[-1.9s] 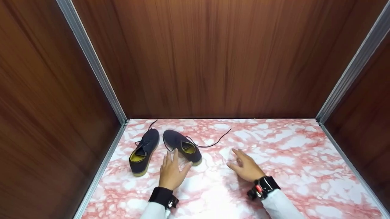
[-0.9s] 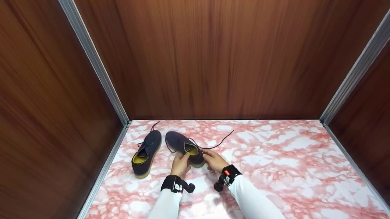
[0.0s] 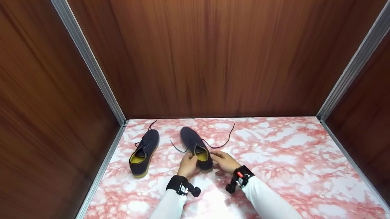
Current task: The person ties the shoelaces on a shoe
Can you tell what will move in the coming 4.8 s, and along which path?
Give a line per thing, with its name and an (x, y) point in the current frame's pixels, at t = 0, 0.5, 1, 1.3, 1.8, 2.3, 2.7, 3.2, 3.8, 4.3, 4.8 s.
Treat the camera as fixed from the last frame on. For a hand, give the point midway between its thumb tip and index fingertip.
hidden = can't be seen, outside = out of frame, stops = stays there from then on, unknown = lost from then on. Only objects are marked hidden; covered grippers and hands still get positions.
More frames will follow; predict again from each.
navy shoe with yellow lining: (196, 148) (212, 157) (217, 165) (218, 168) stops
dark shoelace: (202, 141) (217, 149) (219, 156) (220, 159) stops
left hand: (200, 155) (212, 163) (214, 171) (215, 175) (216, 171) (211, 161) (213, 156) (213, 158) (212, 160) (209, 161) (206, 158)
right hand: (212, 152) (225, 163) (229, 172) (232, 176) (238, 169) (240, 155) (238, 154) (240, 159) (242, 159) (243, 159) (243, 154)

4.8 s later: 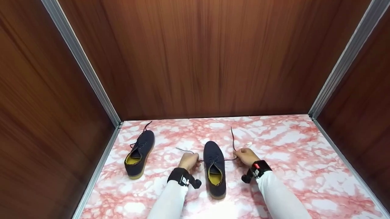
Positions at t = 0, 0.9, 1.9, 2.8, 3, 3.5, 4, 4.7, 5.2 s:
dark shoelace: (216, 160) (228, 155) (223, 154) (224, 160) (223, 160) (219, 157) (218, 156) (218, 157) (219, 152)
left hand: (202, 157) (227, 146) (219, 152) (223, 155) (221, 155) (217, 149) stops
right hand: (237, 153) (249, 143) (236, 127) (230, 127) (233, 128) (235, 137) (227, 151) (229, 160) (235, 154)

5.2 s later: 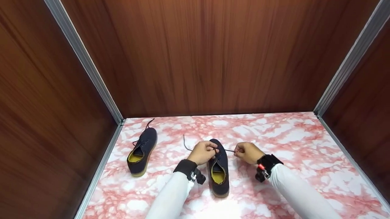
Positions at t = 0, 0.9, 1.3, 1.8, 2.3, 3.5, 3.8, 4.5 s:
right hand: (238, 153) (245, 147) (242, 146) (234, 145) (230, 151) stops

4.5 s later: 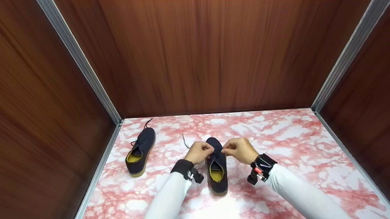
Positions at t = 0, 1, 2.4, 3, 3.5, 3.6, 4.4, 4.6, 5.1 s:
left hand: (217, 149) (214, 153) (215, 152) (213, 144) (211, 143) (212, 144) (207, 138) stops
right hand: (225, 149) (224, 147) (248, 129) (233, 134) stops

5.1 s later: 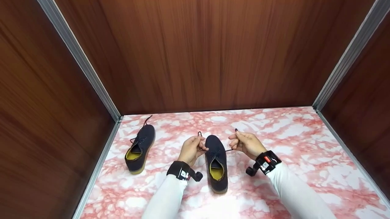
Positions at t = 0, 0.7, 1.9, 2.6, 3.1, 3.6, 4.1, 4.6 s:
dark shoelace: (218, 153) (217, 154) (217, 155) (218, 155) (217, 154) (213, 150) (212, 150) (208, 151)
left hand: (206, 136) (200, 143) (202, 145) (206, 144) (207, 146) (209, 149) (207, 148) (206, 148)
right hand: (235, 133) (241, 136) (240, 139) (242, 136) (238, 136) (215, 128) (219, 143) (213, 157)

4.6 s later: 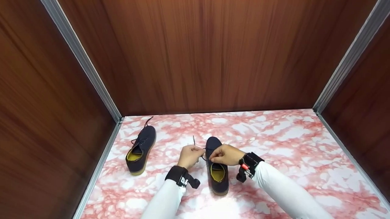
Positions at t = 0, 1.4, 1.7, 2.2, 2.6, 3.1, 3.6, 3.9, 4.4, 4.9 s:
dark shoelace: (208, 153) (207, 152) (206, 152) (207, 152) (207, 153) (209, 156) (214, 156) stops
left hand: (207, 149) (199, 150) (199, 150) (199, 150) (199, 151) (204, 155) (214, 159) (223, 166) (213, 159) (212, 148)
right hand: (214, 158) (219, 153) (219, 151) (221, 148) (222, 147) stops

